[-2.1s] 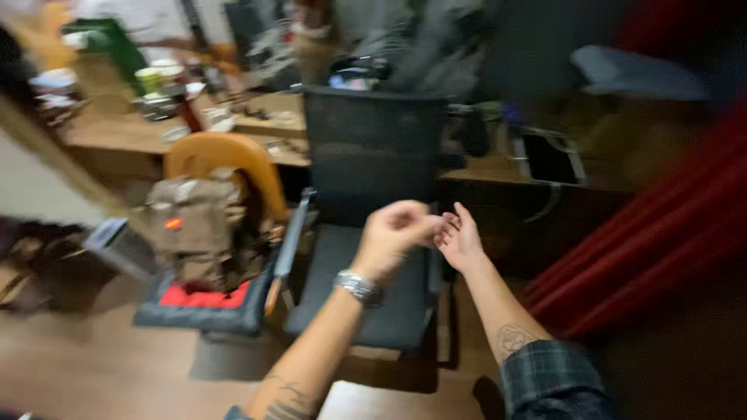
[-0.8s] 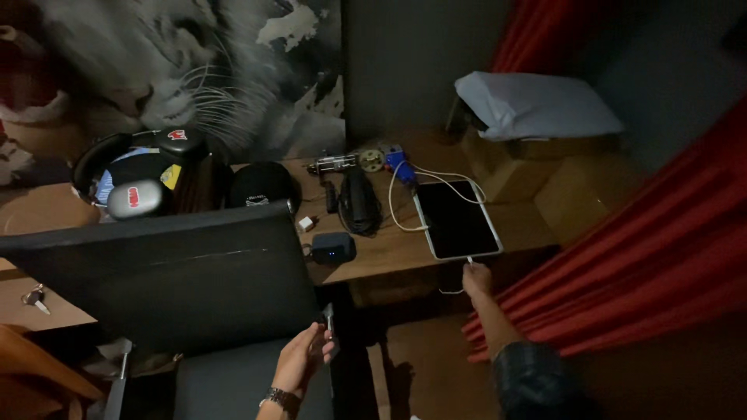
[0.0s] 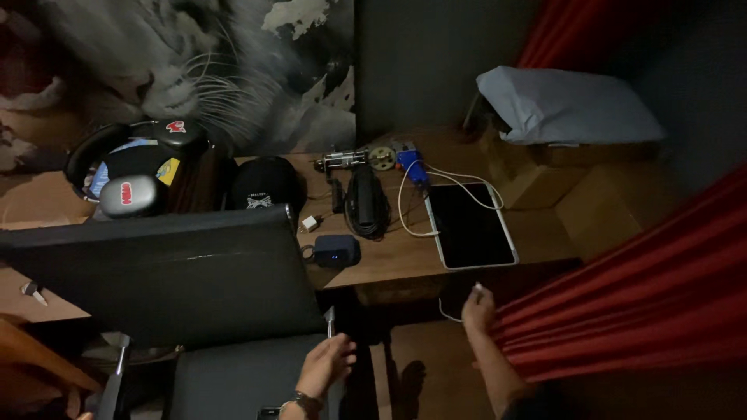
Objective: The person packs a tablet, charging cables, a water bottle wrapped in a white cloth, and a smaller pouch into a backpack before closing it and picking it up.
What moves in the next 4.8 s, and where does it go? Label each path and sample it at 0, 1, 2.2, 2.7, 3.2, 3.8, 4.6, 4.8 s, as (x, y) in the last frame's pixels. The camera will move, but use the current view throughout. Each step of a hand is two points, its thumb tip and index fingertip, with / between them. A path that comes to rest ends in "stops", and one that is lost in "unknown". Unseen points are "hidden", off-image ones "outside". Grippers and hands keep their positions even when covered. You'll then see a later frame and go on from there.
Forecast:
white charging cable: (446, 313) (413, 317) hidden hidden hidden (334, 368) outside outside
white charger plug: hidden hidden hidden hidden hidden (206, 327) outside (217, 379)
left hand: (341, 336)/(348, 339) (366, 346)/(378, 350) unknown
right hand: (476, 288)/(476, 286) (387, 274)/(381, 275) unknown

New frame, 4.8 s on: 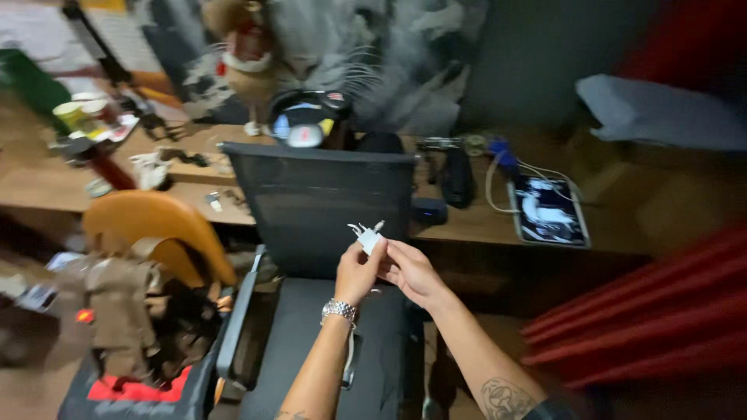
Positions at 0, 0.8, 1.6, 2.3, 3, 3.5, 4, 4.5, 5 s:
tablet with light blue cover: (549, 211) (541, 215) (545, 215) (589, 226) (374, 272) outside outside outside outside
white charging cable: (350, 350) (404, 286) (494, 272) (522, 283) (385, 381) outside outside outside outside
white charger plug: (370, 241) (492, 216) (492, 210) (492, 210) (492, 210) (492, 210) hidden hidden hidden
left hand: (384, 237)/(381, 244) (429, 229)/(429, 243) (513, 223)/(506, 229) (532, 233)/(530, 249) (314, 285)/(345, 276) outside outside (62, 392)/(49, 408) outside/(17, 419)
right hand: (384, 243)/(375, 241) (502, 226)/(501, 238) (575, 209)/(570, 236) (606, 204)/(621, 228) (431, 271)/(428, 238) outside/(112, 383) outside outside outside

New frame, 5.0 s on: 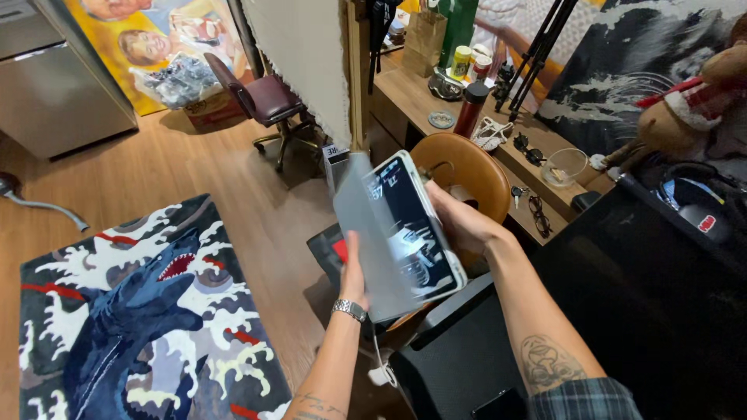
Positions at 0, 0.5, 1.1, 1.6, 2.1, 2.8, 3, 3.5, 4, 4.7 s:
tablet with light blue cover: (400, 237) (369, 209) (396, 284) (445, 305) (445, 237) (504, 158) (498, 164) (466, 186) (467, 182) (475, 176)
white charging cable: (379, 359) (333, 285) (345, 269) (383, 286) (362, 137) (380, 166) (385, 172) (359, 187) (376, 246) hidden
brown leather backpack: (411, 230) (411, 230) (411, 230) (416, 215) (406, 170) (408, 195) (409, 206) (407, 208) (405, 211) (404, 221)
left hand: (365, 244)/(361, 261) (349, 200)/(354, 209) (380, 236)/(376, 246) (396, 228)/(394, 245) (444, 122)/(432, 143) (417, 200)/(406, 197) (414, 215)/(430, 204) (386, 226)/(380, 230) (418, 211)/(420, 207) (408, 233)/(410, 234)
right hand: (404, 192)/(400, 190) (392, 197)/(390, 188) (403, 290)/(417, 300) (453, 310)/(459, 317) (472, 250)/(479, 257) (519, 173)/(523, 178) (516, 178)/(521, 188) (493, 202)/(491, 209) (480, 203)/(481, 200) (489, 195)/(492, 209)

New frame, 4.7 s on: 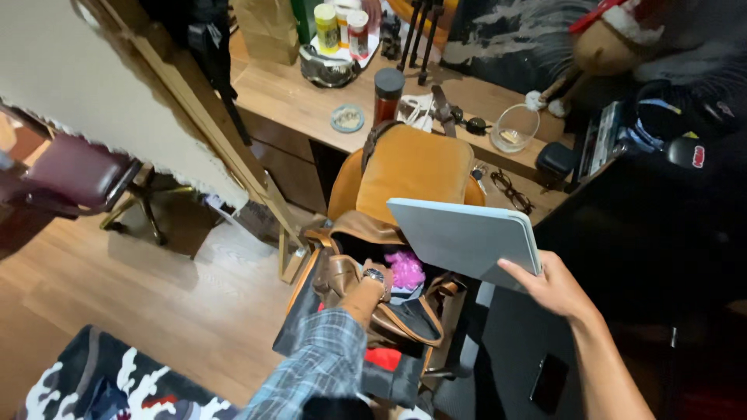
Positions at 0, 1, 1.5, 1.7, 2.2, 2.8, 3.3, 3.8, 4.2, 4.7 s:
tablet with light blue cover: (467, 239) (386, 279) (387, 273) hidden hidden hidden hidden hidden hidden hidden
white charging cable: hidden (331, 348) (337, 340) (339, 336) (353, 355) (369, 336) (354, 300) (342, 210) (404, 205) (514, 248)
brown leather backpack: (379, 286) (387, 305) (383, 299) (385, 289) (385, 294) (384, 282) (391, 280) (384, 301) stops
small pink bundle: (405, 270) (405, 270) (405, 270) (405, 270) (421, 283) (348, 262) (352, 261) stops
left hand: (387, 291)/(387, 284) (392, 324)/(384, 324) (394, 321)/(389, 293) (377, 296)/(373, 273) (351, 334)/(361, 323) (369, 319)/(358, 320) (340, 269)/(353, 265) (335, 219)/(333, 207) (395, 232)/(382, 201) (501, 213)/(526, 231)
right hand: (500, 262)/(515, 282) (401, 284)/(404, 278) (404, 272)/(416, 278) (394, 255)/(403, 275) (420, 290)/(415, 274) (354, 265)/(358, 276) (351, 266)/(348, 268) (363, 227)/(357, 234) (444, 210)/(429, 224) (548, 230)/(499, 204)

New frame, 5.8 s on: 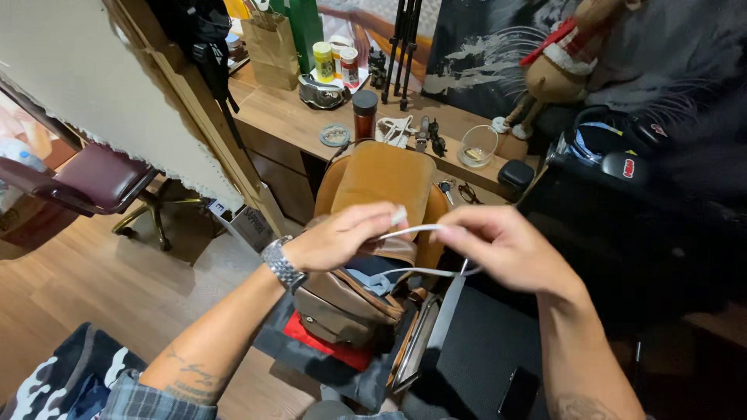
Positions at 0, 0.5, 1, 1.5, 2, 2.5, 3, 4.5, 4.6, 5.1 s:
white charging cable: (420, 231) (419, 171) (394, 163) (374, 202) (336, 207) (362, 160) (317, 226) (294, 178) (292, 194) (340, 233)
left hand: (387, 215)/(398, 221) (318, 157)/(333, 181) (376, 208)/(383, 221) (346, 184)/(352, 203) (281, 147)/(290, 138) (276, 195)/(280, 219) (269, 135)/(269, 137) (263, 160)/(273, 208) (257, 145)/(280, 167) (337, 219)/(312, 252)
right hand: (437, 236)/(422, 247) (486, 182)/(476, 157) (427, 127)/(426, 117) (377, 223)/(379, 207) (366, 235)/(353, 234) (432, 170)/(427, 160) (347, 255)/(333, 253) (358, 215)/(346, 214) (329, 260)/(320, 268) (362, 230)/(363, 234)

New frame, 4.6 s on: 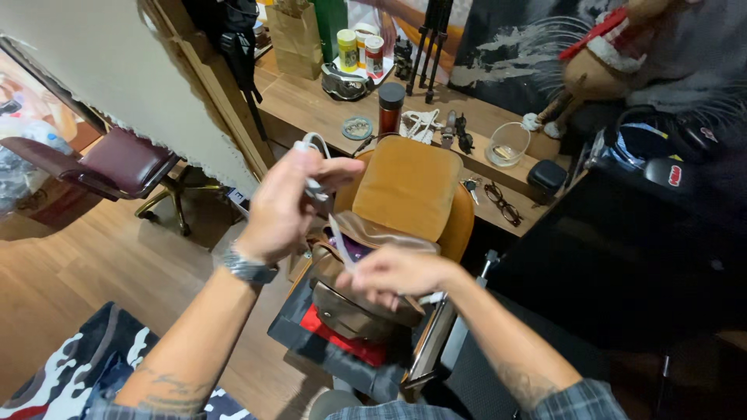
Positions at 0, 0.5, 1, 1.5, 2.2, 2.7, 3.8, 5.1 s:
white charging cable: (324, 201) (371, 241) (384, 215) (390, 221) (393, 204) (386, 203) (361, 196) (403, 223)
left hand: (293, 150)/(316, 174) (369, 227)/(342, 260) (355, 186)/(361, 224) (369, 196)/(368, 226) (380, 177)/(377, 205) (365, 175)/(361, 200) (327, 168)/(334, 188) (386, 211)/(398, 220)
right hand: (358, 268)/(348, 275) (393, 238)/(394, 242) (373, 213)/(360, 202) (389, 219)/(381, 210) (394, 215)/(396, 182) (412, 189)/(404, 164) (443, 280)/(445, 278) (418, 188)/(400, 177)

